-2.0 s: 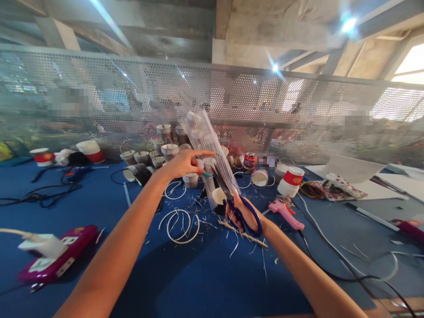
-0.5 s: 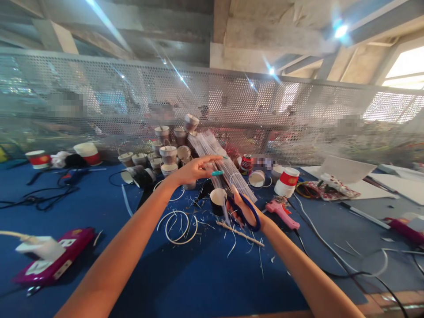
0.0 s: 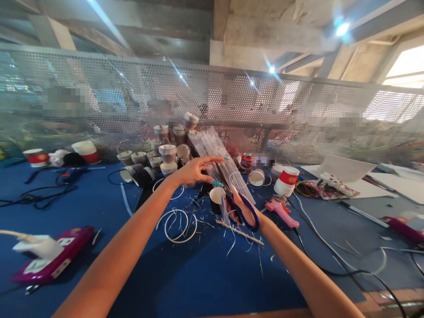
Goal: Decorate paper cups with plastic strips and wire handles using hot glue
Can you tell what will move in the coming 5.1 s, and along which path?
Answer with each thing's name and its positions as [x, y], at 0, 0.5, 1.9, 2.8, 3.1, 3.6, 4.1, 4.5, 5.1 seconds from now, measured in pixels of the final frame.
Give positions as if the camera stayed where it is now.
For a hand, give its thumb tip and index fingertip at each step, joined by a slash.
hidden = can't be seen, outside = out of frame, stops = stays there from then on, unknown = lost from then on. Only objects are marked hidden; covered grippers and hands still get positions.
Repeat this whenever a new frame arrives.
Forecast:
left hand: [216, 183]/[225, 160] [216, 181]/[224, 155] [213, 174]/[217, 150] [215, 179]/[223, 153] [217, 182]/[226, 155] [217, 180]/[225, 155] [214, 174]/[219, 153] stops

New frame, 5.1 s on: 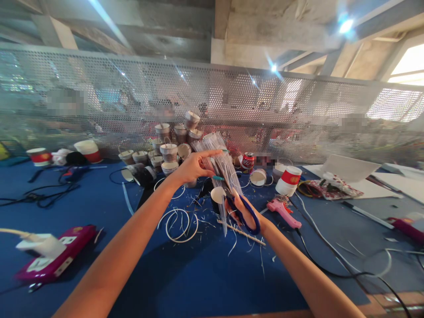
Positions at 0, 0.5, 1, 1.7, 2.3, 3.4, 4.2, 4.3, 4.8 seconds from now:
clear ribbed plastic sheet: [221, 168] [222, 168] [223, 168] [223, 168] [225, 170] [226, 172] [227, 171] stops
left hand: [217, 176]/[222, 153] [215, 175]/[220, 152] [215, 177]/[222, 152] [215, 179]/[223, 153] [216, 182]/[226, 156] [215, 177]/[223, 155] [216, 180]/[225, 156] [216, 182]/[227, 157] [217, 185]/[230, 158]

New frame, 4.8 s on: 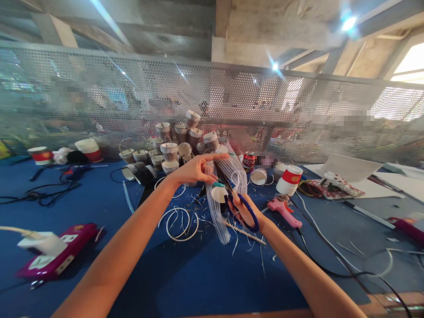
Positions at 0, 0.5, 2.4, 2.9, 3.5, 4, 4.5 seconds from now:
blue-handled scissors: [237, 201] [237, 202] [240, 204] [245, 199] [264, 190] [250, 191] [243, 204]
clear ribbed plastic sheet: [231, 170] [229, 167] [244, 182] [245, 176] [228, 176] [219, 167] [217, 167]
clear plastic strip: hidden hidden [224, 214] [222, 214] [213, 139] [224, 180] [217, 147]
left hand: [217, 184]/[230, 157] [213, 168]/[220, 154] [214, 192]/[232, 173] [214, 191]/[232, 169] [204, 163]/[193, 138] [204, 168]/[204, 161] [181, 141]/[180, 139]
right hand: [231, 194]/[233, 209] [232, 193]/[237, 208] [240, 190]/[227, 213] [248, 187]/[232, 210] [250, 179]/[253, 187] [247, 193]/[252, 193] [248, 188]/[251, 186]

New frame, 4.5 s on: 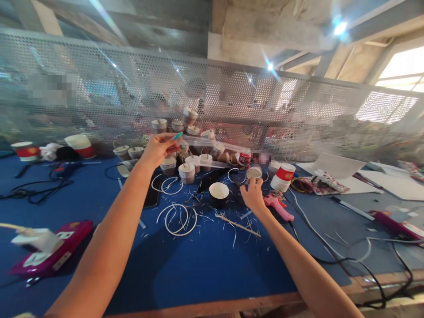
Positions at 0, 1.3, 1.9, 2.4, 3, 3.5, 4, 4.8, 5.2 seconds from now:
clear plastic strip: [215, 144] [241, 190] [241, 190] hidden hidden hidden hidden hidden hidden
black paper cup: [219, 195] [219, 194] [210, 191] [212, 193] stops
pink hot glue gun: [278, 207] [274, 193] [249, 186] [245, 192] stops
left hand: [180, 138]/[179, 136] [219, 207]/[218, 178] [213, 194]/[212, 181] [215, 201]/[213, 181] [214, 200]/[215, 183] [213, 199]/[215, 186] stops
right hand: [244, 185]/[247, 183] [271, 199]/[279, 196] [246, 186]/[236, 185] [241, 191]/[233, 196] [242, 190]/[243, 205] [240, 192]/[242, 206] [242, 190]/[237, 201] [241, 192]/[239, 203] [241, 190]/[233, 195]

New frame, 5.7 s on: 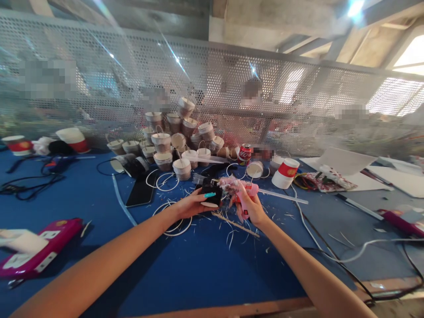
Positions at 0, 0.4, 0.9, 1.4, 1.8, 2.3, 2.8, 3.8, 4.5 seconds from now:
pink hot glue gun: [241, 190] [242, 189] [245, 189] [242, 193] [241, 196] [244, 192] [243, 192] [242, 191] [253, 182]
right hand: [241, 188]/[228, 187] [241, 187]/[230, 188] [244, 187]/[232, 190] [240, 192]/[228, 193] [237, 197]/[228, 197] [242, 192]/[232, 190] [241, 191]/[236, 201] [239, 193]/[231, 191] [248, 182]/[242, 187]

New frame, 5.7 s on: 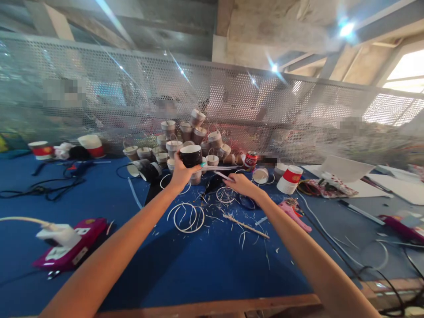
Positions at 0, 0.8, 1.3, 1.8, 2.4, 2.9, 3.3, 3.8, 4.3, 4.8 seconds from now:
clear plastic strip: [224, 176] [260, 188] [257, 190] [260, 192] [260, 196] [244, 195] [242, 199] [242, 202] [240, 203] [241, 199]
black paper cup: [191, 156] [223, 193] [228, 196] [228, 196] [229, 196] [228, 194] stops
left hand: [203, 166]/[187, 150] [219, 202]/[220, 173] [231, 195]/[231, 189] [232, 187]/[231, 191] [235, 200]/[237, 181] [235, 202]/[234, 182] [229, 199]/[231, 194] [229, 201]/[226, 212] [223, 203]/[218, 214] [234, 198]/[232, 207]
right hand: [226, 181]/[228, 183] [234, 192]/[243, 185] [241, 186]/[241, 192] [243, 188]/[246, 197] [243, 188]/[246, 197] [241, 191]/[243, 199] [236, 206]/[243, 203] [242, 204]/[240, 207] [233, 210]/[238, 206] [235, 207]/[238, 199]

